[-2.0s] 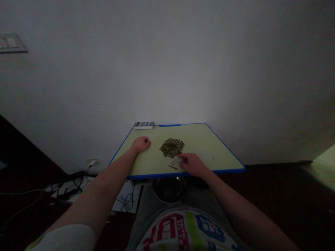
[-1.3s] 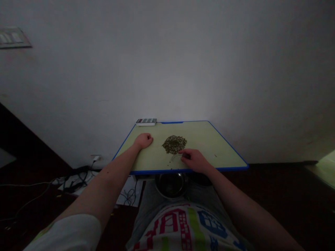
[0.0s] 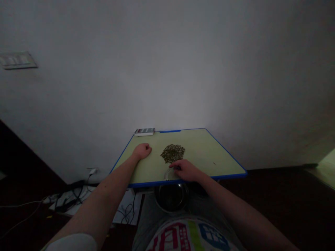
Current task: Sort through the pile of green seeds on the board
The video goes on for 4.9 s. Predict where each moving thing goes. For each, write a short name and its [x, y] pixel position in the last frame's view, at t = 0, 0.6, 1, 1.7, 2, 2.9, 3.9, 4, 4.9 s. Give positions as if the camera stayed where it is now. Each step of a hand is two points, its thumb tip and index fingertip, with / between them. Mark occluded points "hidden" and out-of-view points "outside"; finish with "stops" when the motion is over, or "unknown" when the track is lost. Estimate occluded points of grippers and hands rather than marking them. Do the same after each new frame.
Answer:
small clear plastic scraper: [170, 174] [172, 175] [188, 162] [185, 164] [188, 158] [188, 156] [188, 156] [189, 153] [188, 156]
right hand: [176, 172]/[169, 168] [179, 174]/[172, 170] [193, 166]/[191, 161] [189, 166]/[187, 167] [192, 163]/[190, 163] [192, 160]/[191, 161] [193, 157]/[190, 157] stops

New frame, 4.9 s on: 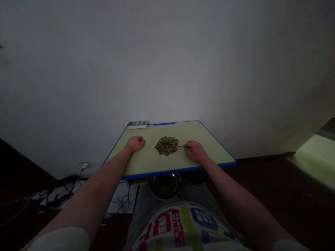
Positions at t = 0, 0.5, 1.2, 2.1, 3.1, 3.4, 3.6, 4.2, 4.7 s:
small clear plastic scraper: [181, 148] [182, 146] [183, 148] [184, 149] [170, 160] [166, 161] [165, 161] [180, 146] [180, 155]
right hand: [186, 148]/[183, 148] [186, 148]/[184, 148] [187, 148]/[185, 148] [188, 150]/[187, 150] [175, 160]/[173, 155] [172, 162]/[170, 157] [170, 163]/[168, 159] [182, 149]/[182, 149] [185, 159]/[184, 160]

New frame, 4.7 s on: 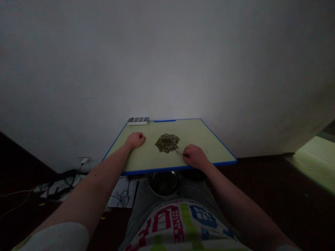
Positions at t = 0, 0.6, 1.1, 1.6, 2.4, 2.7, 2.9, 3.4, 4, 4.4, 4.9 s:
small clear plastic scraper: [180, 153] [185, 148] [181, 148] [190, 135] [183, 144] [183, 146] [182, 146] [183, 146] [181, 147] [184, 146] [183, 145]
right hand: [186, 157]/[184, 158] [189, 151]/[188, 152] [186, 152]/[184, 152] [192, 139]/[191, 138] [188, 146]/[186, 143] [188, 148]/[185, 145] [187, 148]/[185, 145] [188, 148]/[185, 145] [185, 149]/[183, 146] [189, 147]/[187, 144] [188, 147]/[186, 144]

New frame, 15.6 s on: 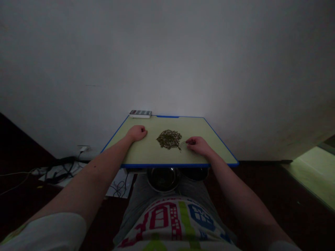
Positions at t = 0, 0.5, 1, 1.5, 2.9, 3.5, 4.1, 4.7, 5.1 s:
small clear plastic scraper: [183, 144] [182, 145] [182, 146] [179, 149] [173, 159] [164, 154] [166, 160] [186, 148] [183, 147]
right hand: [188, 146]/[185, 143] [188, 147]/[185, 144] [187, 148]/[185, 145] [182, 148]/[181, 145] [177, 160]/[177, 157] [168, 153]/[165, 149] [171, 159]/[168, 155] [190, 148]/[189, 145] [188, 147]/[186, 144]

